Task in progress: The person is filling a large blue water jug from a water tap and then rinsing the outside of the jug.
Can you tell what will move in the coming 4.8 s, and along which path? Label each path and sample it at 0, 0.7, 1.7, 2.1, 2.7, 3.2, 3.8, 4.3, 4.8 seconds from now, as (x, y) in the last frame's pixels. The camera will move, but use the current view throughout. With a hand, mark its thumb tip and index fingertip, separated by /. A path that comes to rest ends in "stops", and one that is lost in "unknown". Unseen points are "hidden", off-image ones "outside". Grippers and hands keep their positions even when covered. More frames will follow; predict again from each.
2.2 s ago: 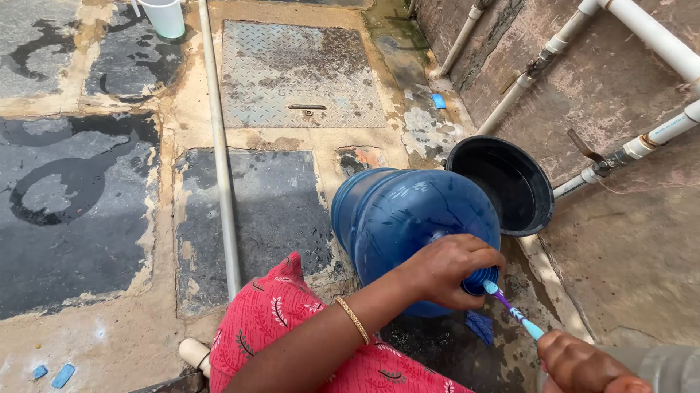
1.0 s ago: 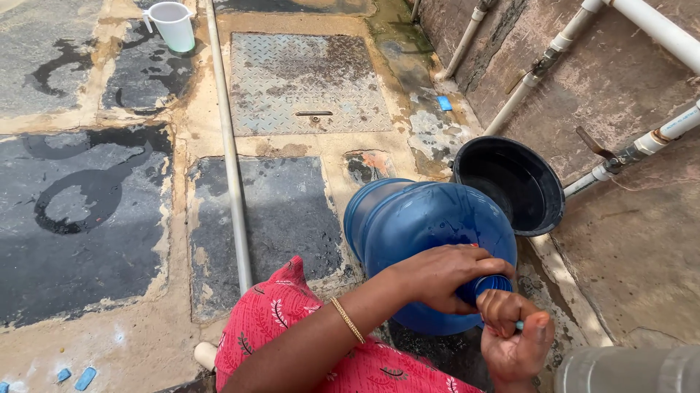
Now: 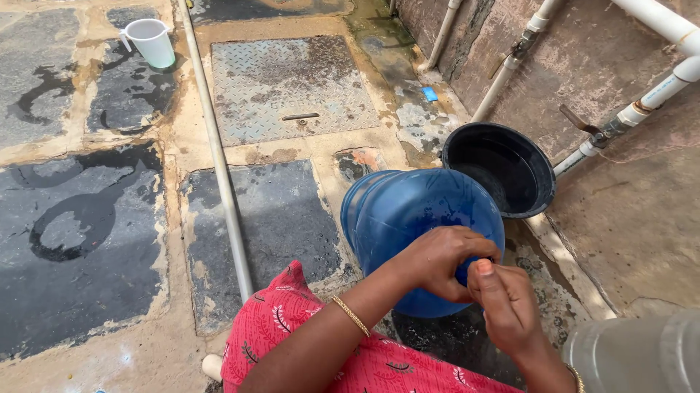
large blue water jug: (422, 235) (422, 219) (433, 221) (434, 228) (448, 234) (434, 220) stops
purple and teal toothbrush: hidden hidden (509, 254) (493, 270) hidden hidden (482, 277) (539, 281) (477, 261)
left hand: (474, 295)/(491, 263) (465, 257)/(475, 222) (484, 264)/(498, 240) (470, 277)/(493, 254) (464, 267)/(491, 211) (469, 258)/(504, 209) (458, 289)/(480, 265) (449, 282)/(480, 258) (460, 283)/(485, 250)
right hand: (494, 265)/(497, 302) (454, 225)/(455, 254) (556, 242)/(543, 278) (487, 280)/(500, 311) (447, 250)/(455, 267) (467, 241)/(452, 267) (465, 290)/(476, 310) (481, 306)/(503, 328) (508, 272)/(495, 277)

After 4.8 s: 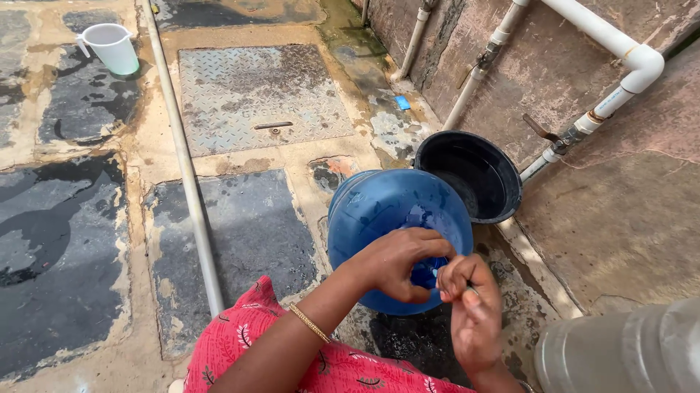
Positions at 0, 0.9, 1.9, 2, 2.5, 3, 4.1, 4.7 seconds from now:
large blue water jug: (399, 237) (385, 234) (392, 244) (389, 240) (412, 238) (383, 233) (381, 238) (398, 240)
purple and teal toothbrush: (440, 274) hidden hidden (467, 287) hidden hidden (448, 271) (467, 291)
left hand: (427, 295)/(449, 261) (438, 273)/(453, 216) (460, 287)/(460, 254) (457, 283)/(459, 248) (453, 261)/(445, 225) (448, 279)/(457, 240) (442, 285)/(452, 246) (447, 285)/(458, 244)
right hand: (469, 284)/(458, 289) (484, 277)/(450, 274) (495, 241)/(474, 270) (534, 283)/(502, 310) (445, 261)/(432, 276) (483, 256)/(448, 269) (513, 251)/(481, 273) (492, 256)/(460, 269)

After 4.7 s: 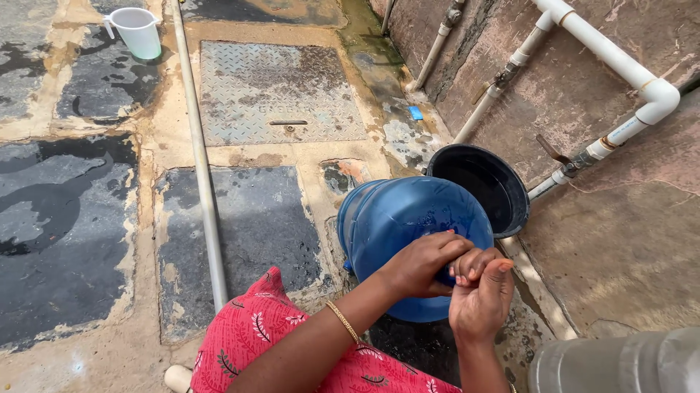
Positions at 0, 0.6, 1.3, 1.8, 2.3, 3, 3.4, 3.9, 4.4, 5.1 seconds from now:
large blue water jug: (415, 243) (400, 243) (402, 242) (400, 245) (395, 246) (399, 248) (399, 243) (401, 243) (416, 247) (404, 250)
purple and teal toothbrush: (483, 296) (499, 316) (490, 297) hidden hidden hidden hidden (463, 295) stops
left hand: (460, 291)/(474, 252) (466, 294)/(481, 262) (468, 291)/(479, 256) (463, 294)/(471, 256) (446, 300)/(470, 255) (459, 299)/(473, 266) (454, 294)/(469, 262) (455, 292)/(469, 260) (457, 284)/(461, 239) (466, 305)/(479, 268)
right hand: (512, 264)/(477, 275) (673, 344)/(593, 357) (623, 330)/(550, 337) (494, 260)/(467, 280) (491, 272)/(460, 283) (509, 267)/(474, 284) (510, 262)/(474, 283) (556, 338)/(506, 352) (468, 266)/(444, 281) (545, 289)/(490, 304)

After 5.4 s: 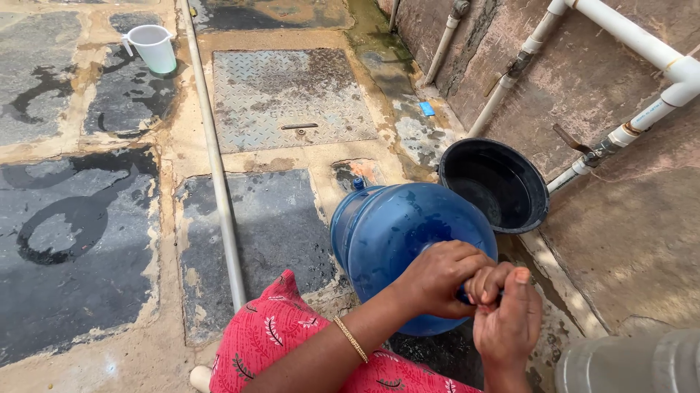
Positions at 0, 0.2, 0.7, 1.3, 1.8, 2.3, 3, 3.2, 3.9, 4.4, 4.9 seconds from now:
large blue water jug: (413, 253) (412, 254) (417, 258) (410, 250) (413, 248) (413, 245) (412, 249) (421, 248) (412, 244) stops
purple and teal toothbrush: (479, 303) (483, 307) hidden hidden (464, 292) (458, 293) hidden hidden hidden hidden (474, 291)
left hand: (482, 304)/(491, 270) (482, 310)/(493, 269) (474, 313)/(496, 253) (444, 304)/(488, 245) (472, 303)/(487, 264) (467, 305)/(482, 271) (461, 306)/(483, 264) (479, 302)/(501, 245) (483, 291)/(484, 260) (485, 290)/(484, 255) (484, 283)/(478, 249)
right hand: (530, 272)/(490, 297) (577, 343)/(526, 359) (499, 275)/(472, 300) (516, 280)/(472, 299) (525, 288)/(499, 325) (511, 278)/(493, 319) (516, 260)/(485, 295) (525, 262)/(491, 293) (543, 284)/(505, 321) (526, 257)/(497, 300) (591, 297)/(541, 341)

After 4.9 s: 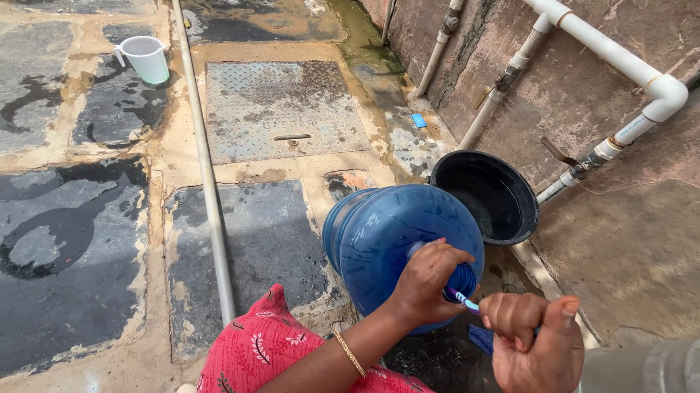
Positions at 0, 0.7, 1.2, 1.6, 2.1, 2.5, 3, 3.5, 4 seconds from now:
large blue water jug: (404, 252) (413, 261) (420, 259) (410, 259) (414, 256) (424, 258) (405, 254) (385, 248) (399, 254)
purple and teal toothbrush: (466, 301) (474, 304) (480, 306) hidden hidden hidden (478, 298) (454, 307) (445, 302)
left hand: (475, 293)/(469, 260) (449, 305)/(469, 259) (488, 302)/(489, 275) (481, 298)/(480, 267) (471, 281)/(466, 251) (471, 306)/(492, 247) (464, 307)/(476, 269) (448, 316)/(468, 282) (435, 325)/(462, 293)
right hand: (578, 305)/(532, 350) (529, 269)/(487, 300) (614, 325)/(544, 361) (546, 295)/(503, 330) (497, 272)/(475, 302) (523, 293)/(477, 308) (610, 315)/(536, 338) (529, 300)/(494, 337) (481, 285)/(471, 331)

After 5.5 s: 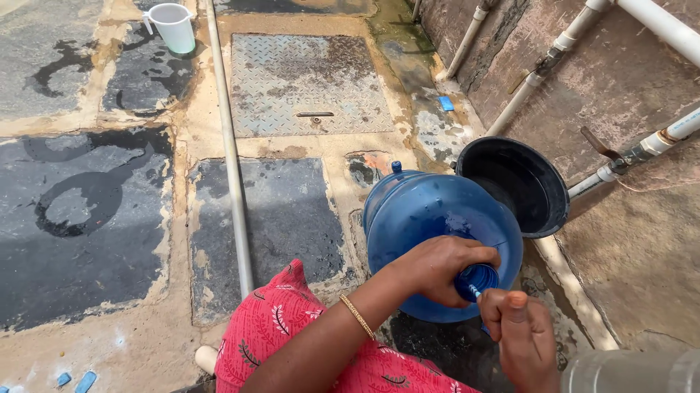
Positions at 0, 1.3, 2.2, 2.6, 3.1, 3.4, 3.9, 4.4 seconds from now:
large blue water jug: (442, 242) (439, 241) (435, 243) (399, 224) (402, 226) (414, 230) (430, 232) (436, 244)
purple and teal toothbrush: (477, 293) hidden hidden hidden (477, 303) (470, 287) (492, 302) (492, 301)
left hand: (467, 303)/(492, 269) (479, 306)/(498, 270) (467, 295)/(497, 254) (476, 304)/(499, 268) (466, 310)/(481, 283) (473, 304)/(493, 270) (491, 315)/(513, 279) (481, 311)/(502, 280)
right hand: (522, 294)/(505, 335) (515, 277)/(491, 315) (544, 302)/(497, 314) (553, 284)/(498, 303) (575, 303)/(530, 343) (556, 318)/(503, 333) (590, 311)/(536, 337) (545, 283)/(520, 325)

